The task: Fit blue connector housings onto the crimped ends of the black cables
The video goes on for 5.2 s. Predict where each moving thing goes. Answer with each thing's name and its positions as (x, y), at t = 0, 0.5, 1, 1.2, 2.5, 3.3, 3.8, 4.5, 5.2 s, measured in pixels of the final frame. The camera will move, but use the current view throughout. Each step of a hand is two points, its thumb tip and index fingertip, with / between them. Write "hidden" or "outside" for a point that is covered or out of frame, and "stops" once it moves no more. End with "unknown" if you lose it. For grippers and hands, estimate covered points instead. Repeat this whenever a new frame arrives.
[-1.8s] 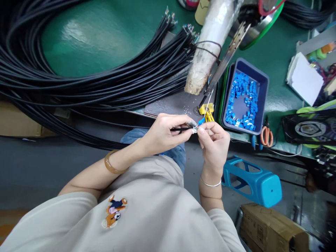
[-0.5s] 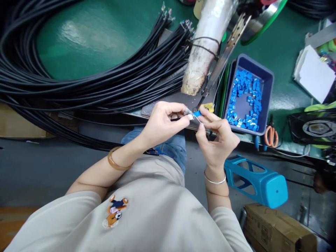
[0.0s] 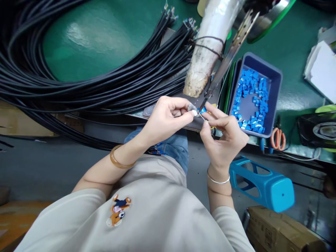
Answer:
black cable with crimped end: (181, 112) (180, 117) (180, 116) (180, 116) (179, 118) (179, 117) (179, 116) (176, 151) (156, 139)
blue connector housing: (202, 111) (200, 114) (201, 113) (201, 112) (200, 115) (200, 115) (203, 113) (191, 155) (184, 139)
thin silver solder wire: (203, 118) (201, 120) (201, 119) (201, 118) (200, 119) (201, 119) (200, 118) (242, 90) (234, 93)
yellow plastic clip: (212, 111) (212, 111) (212, 111) (212, 111) (212, 111) (212, 111) (212, 111) (212, 111) (201, 117)
left hand: (196, 114)/(194, 120) (191, 119)/(190, 125) (191, 116)/(191, 123) (191, 116)/(191, 122) (193, 119)/(192, 125) (193, 119)/(191, 125) (195, 116)/(191, 124) (183, 153)/(188, 158) (175, 141)/(176, 141)
right hand: (204, 123)/(205, 127) (202, 127)/(203, 131) (202, 125)/(203, 127) (202, 124)/(203, 125) (202, 124)/(201, 125) (202, 123)/(203, 127) (202, 122)/(203, 126) (207, 118)/(214, 126) (199, 126)/(209, 136)

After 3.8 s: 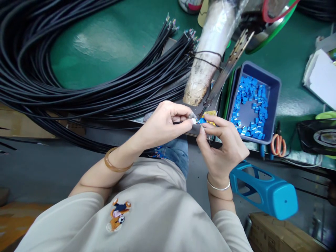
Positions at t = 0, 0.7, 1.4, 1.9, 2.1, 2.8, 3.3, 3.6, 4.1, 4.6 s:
black cable with crimped end: (179, 123) (176, 157) (156, 146) (175, 133) (177, 132) (180, 127) (180, 125) (179, 125) (181, 123) (179, 125)
blue connector housing: (202, 121) (191, 161) (184, 147) (197, 129) (198, 131) (202, 125) (202, 122) (201, 123) (202, 120) (199, 123)
thin silver solder wire: (200, 125) (241, 98) (233, 102) (246, 100) (244, 100) (201, 126) (201, 126) (201, 128) (200, 126) (199, 130)
yellow plastic clip: (211, 116) (211, 116) (201, 124) (207, 122) stops
left hand: (194, 124)/(191, 131) (183, 159)/(188, 164) (175, 149)/(176, 148) (191, 133)/(184, 138) (192, 133)/(190, 138) (196, 125)/(192, 132) (196, 123)/(195, 129) (196, 123)/(189, 132) (195, 123)/(190, 129) (194, 126)/(186, 131)
right hand: (202, 130)/(202, 133) (207, 124)/(214, 132) (199, 132)/(209, 143) (225, 124)/(229, 122) (223, 124)/(225, 123) (201, 133)/(203, 133) (201, 133)/(204, 135) (201, 134)/(202, 137) (201, 132)/(202, 135) (199, 136)/(199, 140)

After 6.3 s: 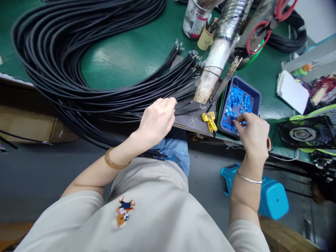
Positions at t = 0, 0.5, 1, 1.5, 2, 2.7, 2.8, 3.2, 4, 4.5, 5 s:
black cable with crimped end: (182, 107) (189, 138) (186, 127) (187, 126) (187, 130) (187, 127) (187, 128) (189, 128) (187, 129) (188, 131) (188, 127)
blue connector housing: hidden (254, 116) (210, 127) (213, 123) (208, 124) (206, 124) (208, 122) (204, 123) (208, 123) (201, 122) (204, 129)
thin silver solder wire: (243, 105) (238, 115) (214, 117) (214, 117) (213, 117) (215, 111) (215, 111) (214, 111) (212, 112) (213, 111) (212, 121)
left hand: (170, 110)/(173, 110) (196, 140)/(199, 143) (200, 128)/(196, 130) (203, 126)/(194, 136) (201, 132)/(195, 136) (200, 129)/(195, 129) (200, 130)/(195, 131) (202, 130)/(202, 132) (202, 132)/(195, 133) (202, 137)/(199, 135) (204, 129)/(198, 129)
right hand: (236, 121)/(238, 123) (251, 115)/(253, 119) (207, 130)/(209, 132) (216, 128)/(217, 129) (212, 127)/(214, 129) (210, 127)/(211, 129) (214, 126)/(214, 129) (205, 128)/(205, 127) (205, 131)/(208, 129) (203, 131)/(203, 131) (204, 135)/(207, 133)

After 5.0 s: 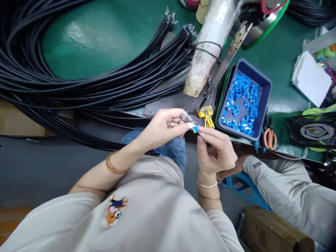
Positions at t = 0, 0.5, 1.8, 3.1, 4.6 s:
black cable with crimped end: (177, 126) (177, 125) (180, 119) stops
blue connector housing: (196, 130) (199, 122) (201, 113) stops
thin silver solder wire: (206, 119) (202, 128) (200, 120) stops
left hand: (195, 129)/(188, 129) (195, 128)/(188, 128) (195, 118)/(191, 120) (192, 116)/(188, 121) (192, 118)/(186, 120)
right hand: (196, 136)/(198, 135) (200, 132)/(204, 132) (200, 126)/(200, 129) (199, 125)/(200, 130) (200, 124)/(201, 127)

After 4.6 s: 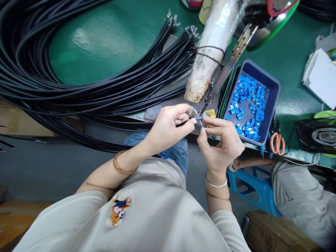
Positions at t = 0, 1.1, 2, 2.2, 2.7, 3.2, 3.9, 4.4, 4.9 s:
black cable with crimped end: (182, 124) (181, 124) (181, 124) (181, 124) (182, 128) (178, 130) (180, 123) (179, 127) (179, 132)
blue connector housing: (202, 118) (203, 118) (203, 118) (201, 118) (204, 125) (201, 130) (202, 121) (200, 127) (200, 132)
left hand: (194, 122)/(187, 126) (194, 123)/(187, 128) (193, 125)/(193, 127) (192, 124)/(192, 128) (195, 130)/(195, 128) (193, 129)/(189, 137) (193, 122)/(192, 125) (195, 129)/(190, 135) (195, 133)/(187, 141)
right hand: (202, 129)/(202, 133) (201, 129)/(202, 134) (200, 128)/(202, 132) (199, 128)/(201, 133) (206, 128)/(207, 128) (202, 130)/(205, 133) (201, 127)/(201, 128) (202, 128)/(204, 131) (202, 135)/(199, 125)

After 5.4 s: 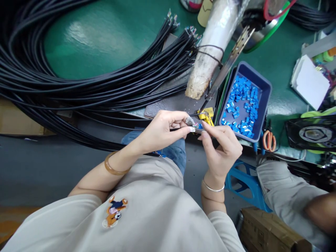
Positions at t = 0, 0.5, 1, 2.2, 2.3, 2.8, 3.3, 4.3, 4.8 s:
black cable with crimped end: (178, 128) (179, 130) (179, 130) (178, 126) (178, 125) (180, 122) (181, 119) (180, 120) (183, 127)
blue connector housing: (200, 127) (200, 131) (200, 131) (197, 123) (198, 122) (201, 118) (202, 115) (199, 118) (203, 129)
left hand: (194, 130)/(190, 134) (194, 134)/(191, 138) (193, 133)/(190, 138) (191, 127)/(191, 130) (191, 126)/(191, 129) (194, 121)/(193, 124) (196, 118)/(194, 123) (194, 119)/(192, 124) (192, 130)/(197, 129)
right hand: (203, 133)/(204, 122) (201, 133)/(199, 125) (202, 133)/(201, 126) (199, 128)/(198, 129) (199, 127)/(198, 128) (201, 125)/(199, 127) (202, 122)/(201, 124) (199, 125)/(199, 128) (205, 122)/(208, 127)

